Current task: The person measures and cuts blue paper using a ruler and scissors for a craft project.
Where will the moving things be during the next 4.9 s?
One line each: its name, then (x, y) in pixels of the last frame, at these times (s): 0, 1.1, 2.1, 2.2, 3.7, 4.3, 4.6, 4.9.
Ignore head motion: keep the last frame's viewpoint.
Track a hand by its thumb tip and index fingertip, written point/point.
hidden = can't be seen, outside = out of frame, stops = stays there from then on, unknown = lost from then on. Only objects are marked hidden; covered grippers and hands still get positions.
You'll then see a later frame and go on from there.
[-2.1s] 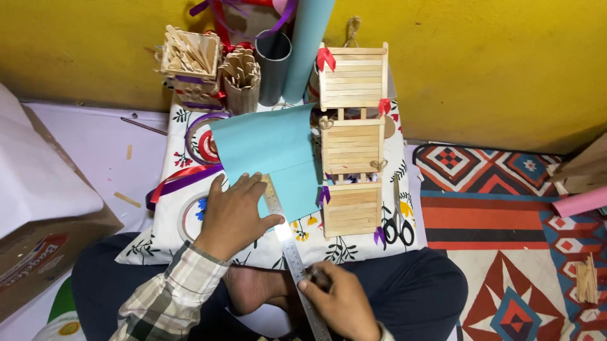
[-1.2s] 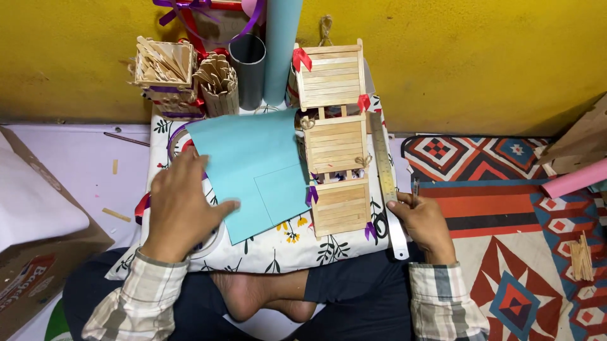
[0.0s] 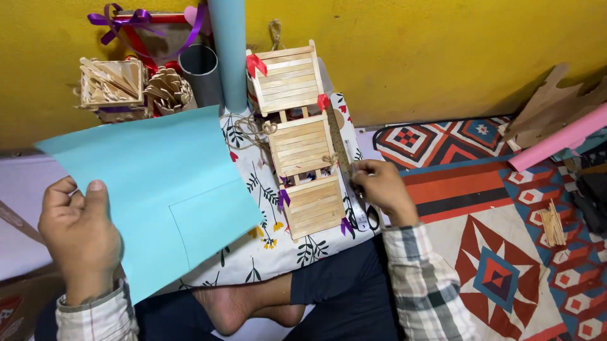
blue paper sheet: (156, 194) (204, 197) (204, 197) (204, 197) (196, 197) (223, 217) stops
black-handled scissors: (370, 207) (366, 205) (399, 197) (410, 198) (288, 282) (261, 305) stops
left hand: (98, 187)/(83, 179) (264, 283)/(260, 303) (315, 305)/(312, 309) (315, 305)/(312, 307) (231, 247)/(224, 234) (236, 283)/(235, 275) (234, 286)/(233, 278) (236, 288)/(234, 281)
right hand: (358, 180)/(352, 172) (369, 229)/(377, 220) (396, 214)/(400, 208) (406, 214)/(411, 209) (295, 319)/(280, 298) (259, 336)/(252, 318) (254, 335)/(248, 321) (262, 335)/(247, 321)

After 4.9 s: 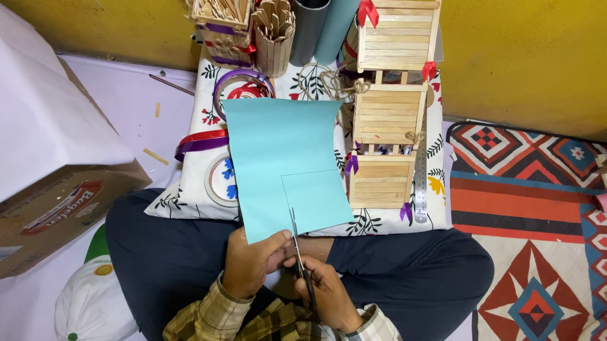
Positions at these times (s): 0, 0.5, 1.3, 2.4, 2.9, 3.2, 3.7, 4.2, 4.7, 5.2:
blue paper sheet: (285, 168) (286, 169) (290, 178) (290, 173) (289, 179) (288, 177) (291, 181) (290, 185) (292, 195) (288, 195)
left hand: (285, 235)/(283, 229) (284, 236)/(284, 236) (285, 238)/(283, 235) (285, 238)/(283, 233) (285, 238)/(283, 235) (284, 237)/(283, 236) (284, 241)/(283, 241) (231, 212)/(262, 212) (269, 231)/(268, 215) (267, 234)/(270, 217)
right hand: (298, 286)/(285, 269) (292, 282)/(284, 270) (295, 283)/(286, 274) (294, 280)/(287, 273) (295, 281)/(286, 274) (293, 281)/(287, 277) (293, 279)/(287, 271) (296, 284)/(288, 279) stops

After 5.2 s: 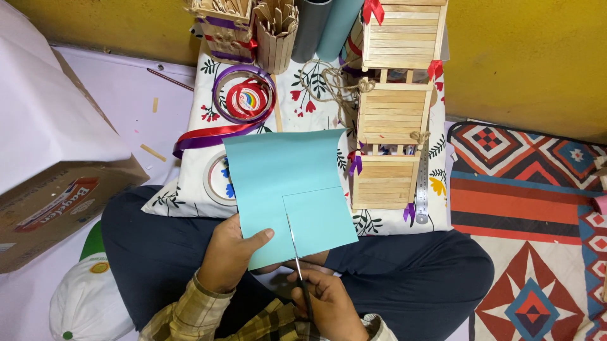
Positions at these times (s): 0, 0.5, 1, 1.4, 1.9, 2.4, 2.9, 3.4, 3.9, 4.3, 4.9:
blue paper sheet: (289, 196) (292, 202) (294, 208) (297, 214) (296, 216) (297, 216) (297, 216) (287, 206) (297, 189) (291, 207) (330, 193)
black-handled scissors: (298, 266) (299, 265) (299, 266) (300, 267) (301, 266) (301, 266) (301, 266) (297, 277) (393, 244) (386, 248) (422, 266)
left hand: (267, 236)/(270, 218) (270, 239)/(271, 222) (270, 245)/(272, 232) (269, 246)/(273, 232) (272, 249)/(273, 236) (272, 249)/(275, 234) (272, 250)/(274, 239) (255, 227)/(254, 201) (235, 223)/(258, 195) (218, 226)/(240, 208) (226, 214)/(255, 216)
right hand: (294, 289)/(287, 282) (295, 287)/(288, 285) (293, 286)/(287, 283) (294, 286)/(287, 279) (294, 285)/(286, 279) (294, 284)/(288, 277) (294, 285)/(287, 277) (305, 307)/(284, 300) (381, 244)/(368, 229) (350, 232)/(325, 214) (367, 243)/(391, 234)

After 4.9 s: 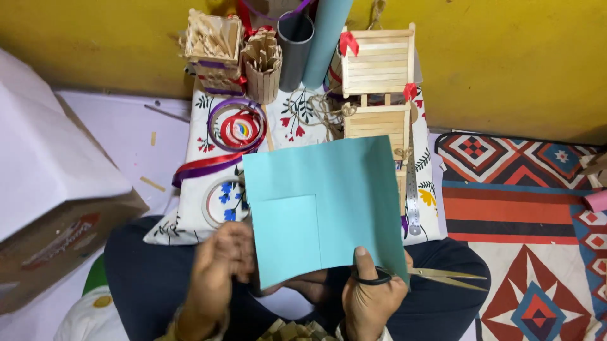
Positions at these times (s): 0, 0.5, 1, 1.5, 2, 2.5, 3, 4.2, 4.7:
blue paper sheet: (324, 208) (327, 211) (325, 212) (323, 213) (320, 215) (322, 217) (306, 217) stops
black-handled scissors: (417, 273) (412, 254) (407, 263) (403, 265) (402, 260) (404, 258) hidden (320, 293) (322, 292)
left hand: (225, 235)/(254, 235) (277, 260)/(287, 245) (252, 245)/(268, 227) (266, 263)/(290, 265) (283, 252)/(305, 252) (297, 265)/(305, 250) (301, 265)/(298, 245) (306, 270)/(301, 262) (307, 269)/(304, 268)
right hand: (362, 254)/(385, 244) (361, 250)/(378, 235) (358, 256)/(366, 244) (354, 257)/(368, 243) (356, 255)/(366, 244) (360, 252)/(367, 242) (351, 336)/(339, 325) (317, 316)/(309, 319) (324, 313)/(310, 319)

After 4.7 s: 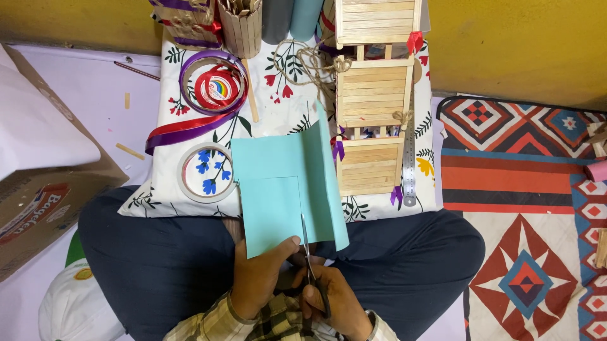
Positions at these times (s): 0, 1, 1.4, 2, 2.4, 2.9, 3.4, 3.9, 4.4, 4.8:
blue paper sheet: (287, 189) (293, 189) (286, 189) (295, 187) (295, 187) (298, 187) (294, 188) (298, 187) stops
right hand: (309, 287)/(296, 291) (304, 287)/(298, 289) (301, 286)/(298, 289) (300, 289)/(299, 292) (300, 290)/(298, 293) (300, 291)/(299, 295) (296, 291)/(297, 296) (295, 293)/(297, 297) (298, 287)/(297, 292) (296, 286)/(296, 294)

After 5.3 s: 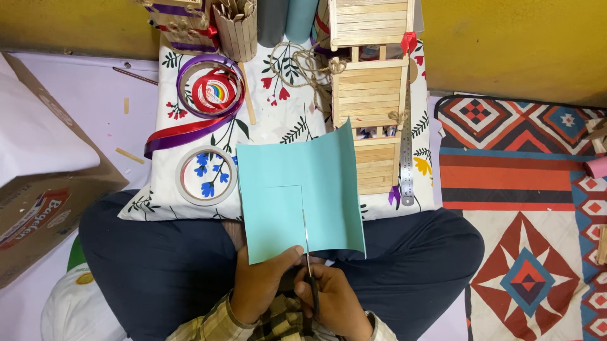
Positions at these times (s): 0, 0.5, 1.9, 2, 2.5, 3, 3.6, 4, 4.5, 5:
blue paper sheet: (300, 196) (301, 199) (309, 207) (307, 207) (302, 208) (318, 202) (321, 203) (321, 203) (324, 195) (328, 193)
black-handled scissors: (309, 266) (311, 266) (315, 259) (315, 259) (316, 256) (318, 254) (318, 255) (318, 255) (316, 259) (338, 322)
small blue paper rectangle: hidden hidden hidden hidden hidden hidden hidden hidden (279, 238) (247, 181)
left hand: (294, 250)/(292, 249) (297, 254)/(296, 254) (301, 262)/(298, 256) (301, 261)/(297, 255) (301, 261)/(297, 253) (307, 265)/(307, 258) (310, 268)/(311, 255) (307, 268)/(305, 260) (296, 265)/(295, 262) (285, 221)/(276, 203)
right hand: (295, 284)/(298, 292) (297, 282)/(297, 287) (301, 274)/(301, 286) (301, 274)/(301, 281) (305, 271)/(311, 261) (308, 267)/(308, 272) (308, 264)/(308, 275) (307, 265)/(308, 272) (308, 277)/(305, 275) (327, 322)/(325, 301)

